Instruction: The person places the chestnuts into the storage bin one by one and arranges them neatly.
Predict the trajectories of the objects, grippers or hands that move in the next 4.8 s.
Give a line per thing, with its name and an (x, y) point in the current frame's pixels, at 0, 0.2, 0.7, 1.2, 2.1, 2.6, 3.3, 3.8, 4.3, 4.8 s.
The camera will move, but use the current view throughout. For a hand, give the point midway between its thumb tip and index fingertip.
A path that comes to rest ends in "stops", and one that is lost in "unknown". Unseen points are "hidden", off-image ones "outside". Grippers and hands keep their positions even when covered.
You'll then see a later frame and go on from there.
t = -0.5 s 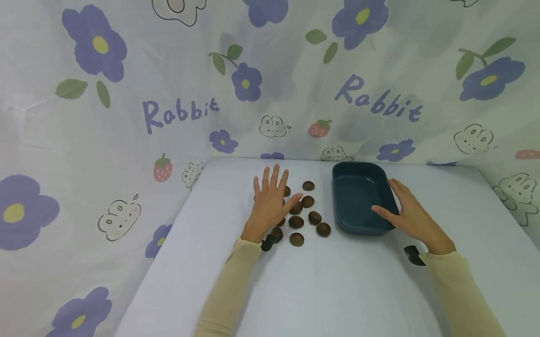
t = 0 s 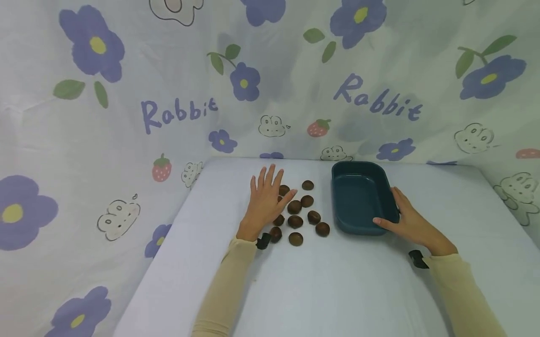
brown chestnut: hidden hidden (261, 218) (261, 218) (261, 217) (260, 215) (262, 207) (271, 204) (284, 198) (296, 194)
left hand: (279, 180) (276, 178) (268, 178) (250, 190) (251, 217) (252, 217) (254, 208) (262, 205) (274, 200) (287, 197)

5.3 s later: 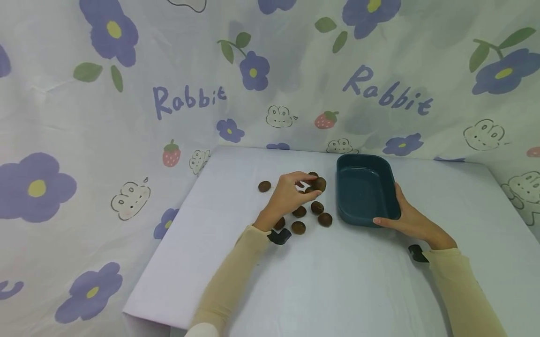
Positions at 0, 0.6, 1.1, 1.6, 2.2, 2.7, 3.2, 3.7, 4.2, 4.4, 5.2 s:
brown chestnut: (320, 184) (340, 189) (351, 190) (360, 195) (368, 202) (372, 206) (373, 208) stops
left hand: (311, 187) (332, 190) (343, 192) (352, 197) (361, 205) (365, 210) (366, 213) (368, 213) (369, 214) (368, 209) (308, 188)

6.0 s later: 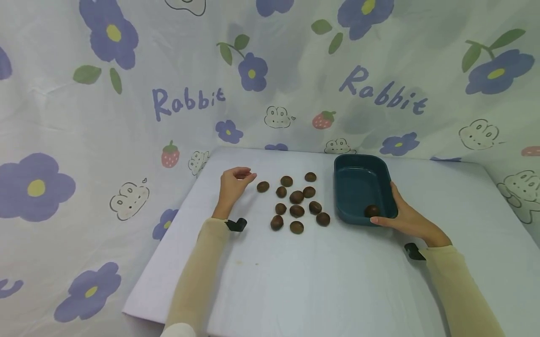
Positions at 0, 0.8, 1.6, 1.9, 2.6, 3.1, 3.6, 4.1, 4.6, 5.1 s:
brown chestnut: (262, 186) (263, 186) (264, 186) (264, 183) (271, 182) (278, 182) (288, 184) (303, 184) (322, 185) (335, 189)
left hand: (245, 172) (251, 184) (254, 186) (254, 184) (261, 182) (268, 183) (279, 184) (293, 185) (312, 186) (327, 191)

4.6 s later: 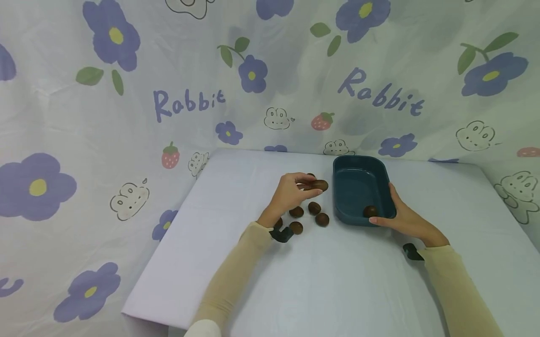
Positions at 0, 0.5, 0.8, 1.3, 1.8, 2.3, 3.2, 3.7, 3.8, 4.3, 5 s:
brown chestnut: (321, 185) (334, 189) (341, 192) (349, 197) (357, 204) (359, 209) (363, 211) stops
left hand: (311, 187) (326, 191) (332, 193) (341, 198) (349, 206) (350, 213) (358, 214) (338, 195) (328, 193) (282, 190) (268, 216)

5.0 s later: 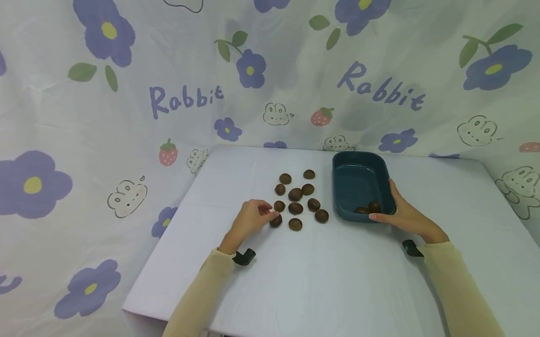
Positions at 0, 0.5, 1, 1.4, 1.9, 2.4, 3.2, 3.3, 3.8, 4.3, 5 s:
brown chestnut: (276, 220) (276, 220) (276, 218) (278, 212) (280, 205) (286, 202) (312, 193) (315, 192) (332, 190) (345, 193) (349, 199)
left hand: (267, 213) (270, 222) (269, 222) (271, 215) (272, 209) (276, 205) (303, 195) (306, 194) (324, 191) (337, 194) (342, 202)

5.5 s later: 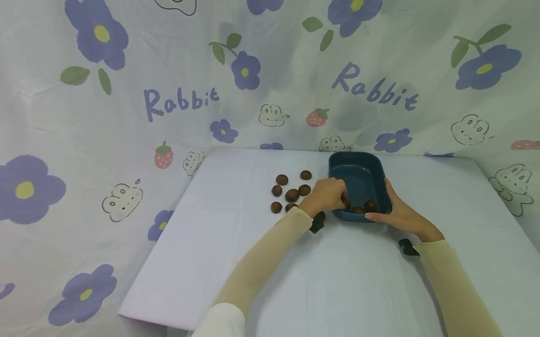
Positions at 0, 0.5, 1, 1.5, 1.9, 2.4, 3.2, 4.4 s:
brown chestnut: (276, 207) (276, 207) (276, 207) (276, 207) (276, 207) (276, 206) (276, 206) (279, 192)
left hand: (338, 206) (342, 209) (341, 200) (292, 190) (266, 197) (268, 207) (267, 208) (272, 194)

